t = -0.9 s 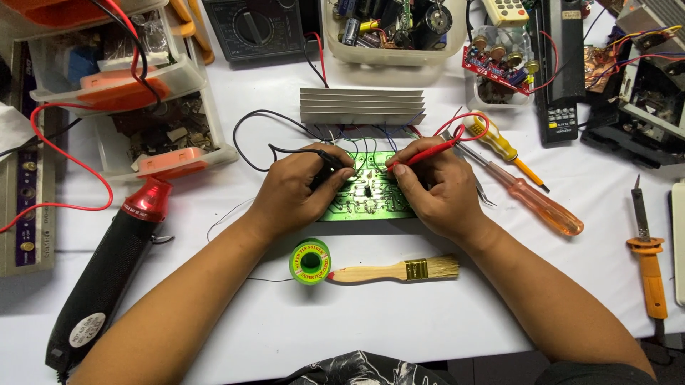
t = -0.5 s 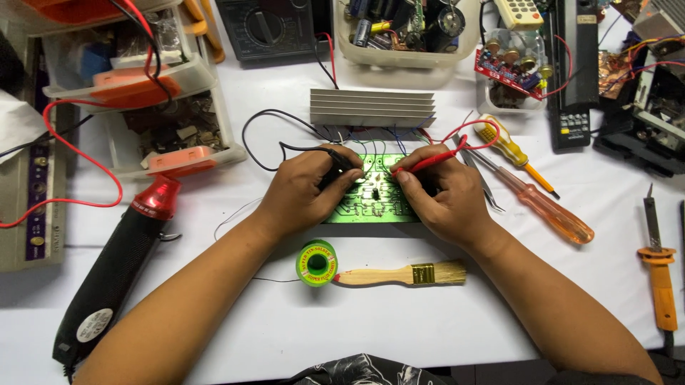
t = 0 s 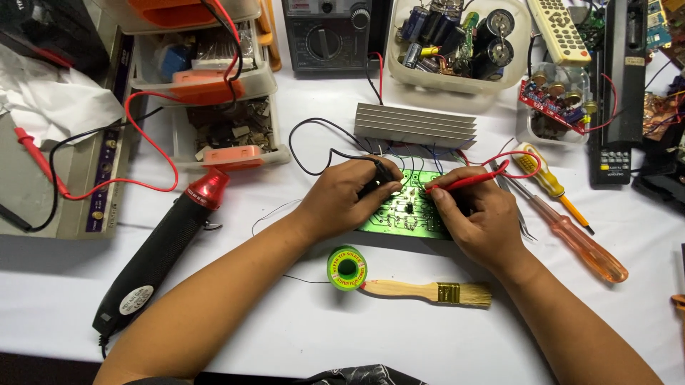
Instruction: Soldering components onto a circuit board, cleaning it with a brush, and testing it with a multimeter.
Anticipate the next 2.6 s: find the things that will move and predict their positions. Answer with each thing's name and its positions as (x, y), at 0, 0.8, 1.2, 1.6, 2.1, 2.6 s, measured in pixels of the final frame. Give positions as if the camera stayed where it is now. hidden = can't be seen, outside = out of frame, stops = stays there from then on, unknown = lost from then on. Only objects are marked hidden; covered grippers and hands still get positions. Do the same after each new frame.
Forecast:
red multimeter probe: (471, 180) (472, 179) (471, 180) (471, 180) (471, 180) (488, 182)

